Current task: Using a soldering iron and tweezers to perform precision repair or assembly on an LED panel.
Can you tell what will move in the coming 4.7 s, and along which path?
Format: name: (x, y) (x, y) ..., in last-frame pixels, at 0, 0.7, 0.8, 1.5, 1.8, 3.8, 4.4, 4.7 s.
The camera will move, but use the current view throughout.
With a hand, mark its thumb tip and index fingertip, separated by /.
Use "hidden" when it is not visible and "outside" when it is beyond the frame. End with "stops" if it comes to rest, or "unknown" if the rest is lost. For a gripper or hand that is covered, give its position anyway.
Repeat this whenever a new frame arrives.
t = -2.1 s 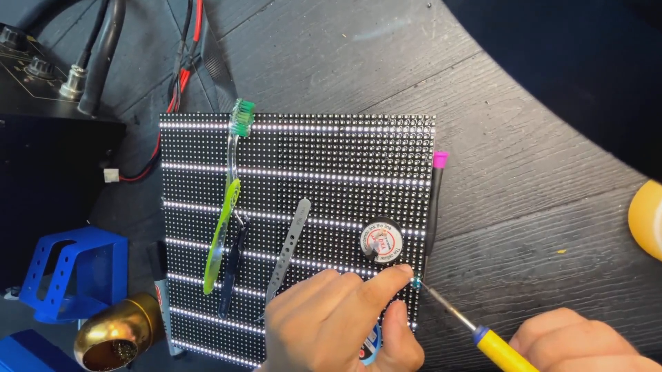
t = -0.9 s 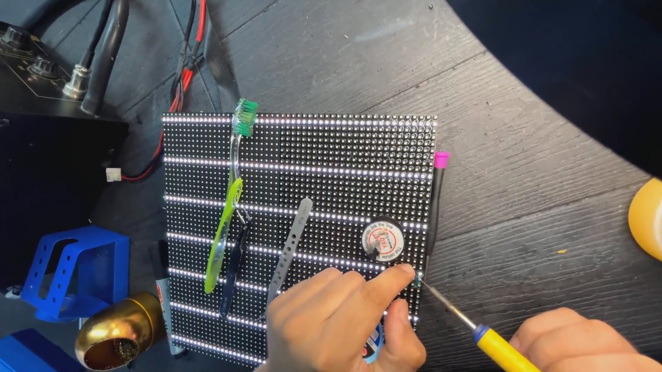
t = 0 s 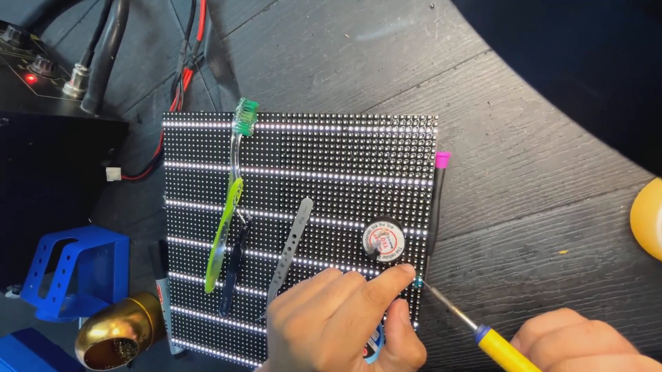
small blue solder wire spool: (372, 344) (373, 345) (374, 345) (373, 346) (373, 346) (367, 327) (369, 327) (363, 336)
left hand: (396, 300)/(408, 272) (397, 299)/(409, 271) (398, 301)/(409, 274) (399, 302)/(408, 272) (398, 301)/(407, 271) (403, 277)/(391, 296) (402, 276)/(391, 298) (384, 284)/(402, 288)

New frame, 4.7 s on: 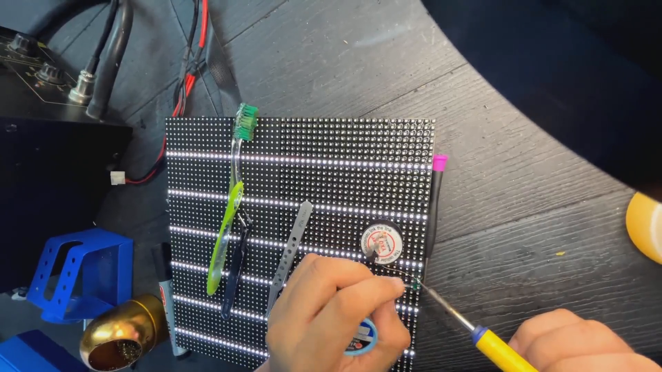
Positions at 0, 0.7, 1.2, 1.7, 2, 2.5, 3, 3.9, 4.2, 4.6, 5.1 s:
left hand: (381, 285)/(398, 288) (383, 294)/(404, 272) (384, 298)/(407, 275) stops

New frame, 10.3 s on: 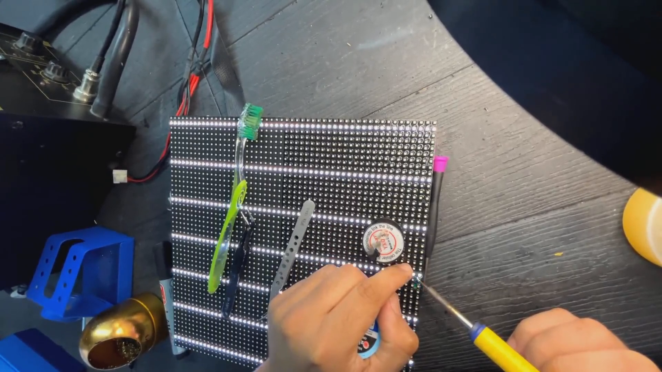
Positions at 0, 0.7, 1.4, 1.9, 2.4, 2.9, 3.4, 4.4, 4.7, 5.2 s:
yellow and blue soldering iron: (496, 349) (497, 350) (497, 351) (497, 349) (497, 349) (496, 350) (495, 351) outside outside outside
small blue solder wire spool: (367, 341) (368, 341) (368, 341) (368, 341) (367, 341) (367, 341) (365, 340) (279, 301) (252, 242) (181, 235)
left hand: (386, 295)/(406, 273) (386, 294)/(406, 272) (386, 295)/(406, 272) (385, 294)/(406, 271) (387, 294)/(405, 273) (384, 294)/(404, 272) (381, 294)/(403, 271) (342, 364)/(342, 361) (299, 315)/(287, 264) (221, 269)/(141, 281)

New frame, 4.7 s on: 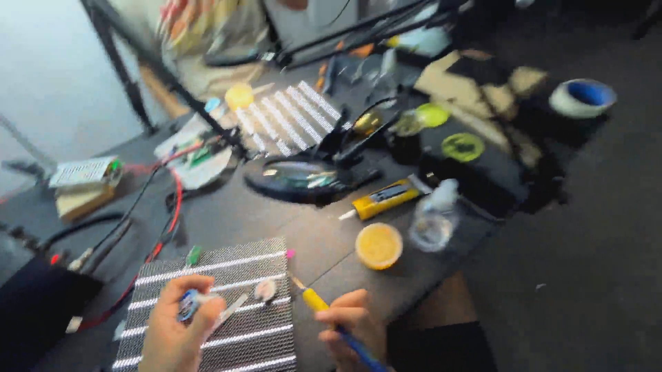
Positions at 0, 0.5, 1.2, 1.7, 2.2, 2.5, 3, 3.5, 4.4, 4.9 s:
yellow and blue soldering iron: (319, 304) (322, 331) (343, 339) (309, 324) (274, 355) outside outside outside outside outside
small blue solder wire spool: (190, 306) (147, 309) (133, 351) outside outside outside outside outside stops
left hand: (218, 303)/(213, 285) (180, 295)/(147, 289) (165, 338)/(137, 327) outside outside outside outside outside outside outside
right hand: (328, 338)/(321, 316) (325, 347)/(325, 334) (360, 357)/(342, 340) (317, 338)/(313, 343) (294, 360)/(287, 354) outside outside outside outside outside

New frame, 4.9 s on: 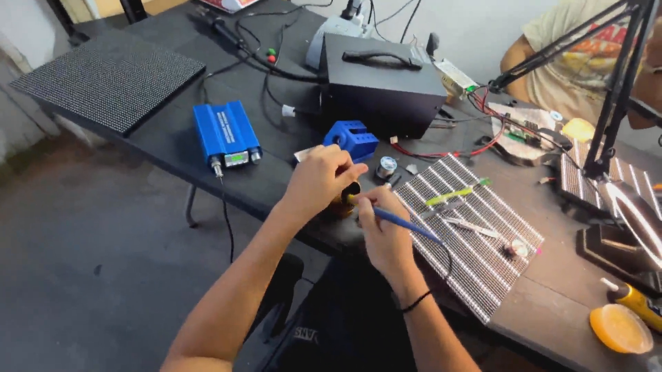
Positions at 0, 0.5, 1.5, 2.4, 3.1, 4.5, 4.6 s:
yellow and blue soldering iron: (367, 208) (473, 270) (620, 306) (628, 282) (622, 288) (571, 312) (564, 314)
silver perforated tweezers: (473, 227) (473, 227) (473, 227) (494, 216) (490, 193) (498, 247) (496, 247)
left hand: (364, 168)/(345, 179) (372, 168)/(357, 173) (524, 240)/(486, 243) (522, 225)/(545, 219) (533, 211)/(539, 210) (547, 241)/(546, 237) (546, 242)/(544, 239)
right hand: (365, 199)/(355, 205) (499, 294)/(481, 275) (629, 329)/(609, 307) (630, 296)/(616, 277) (624, 298)/(613, 284) (598, 336)/(579, 323) (578, 335)/(574, 322)

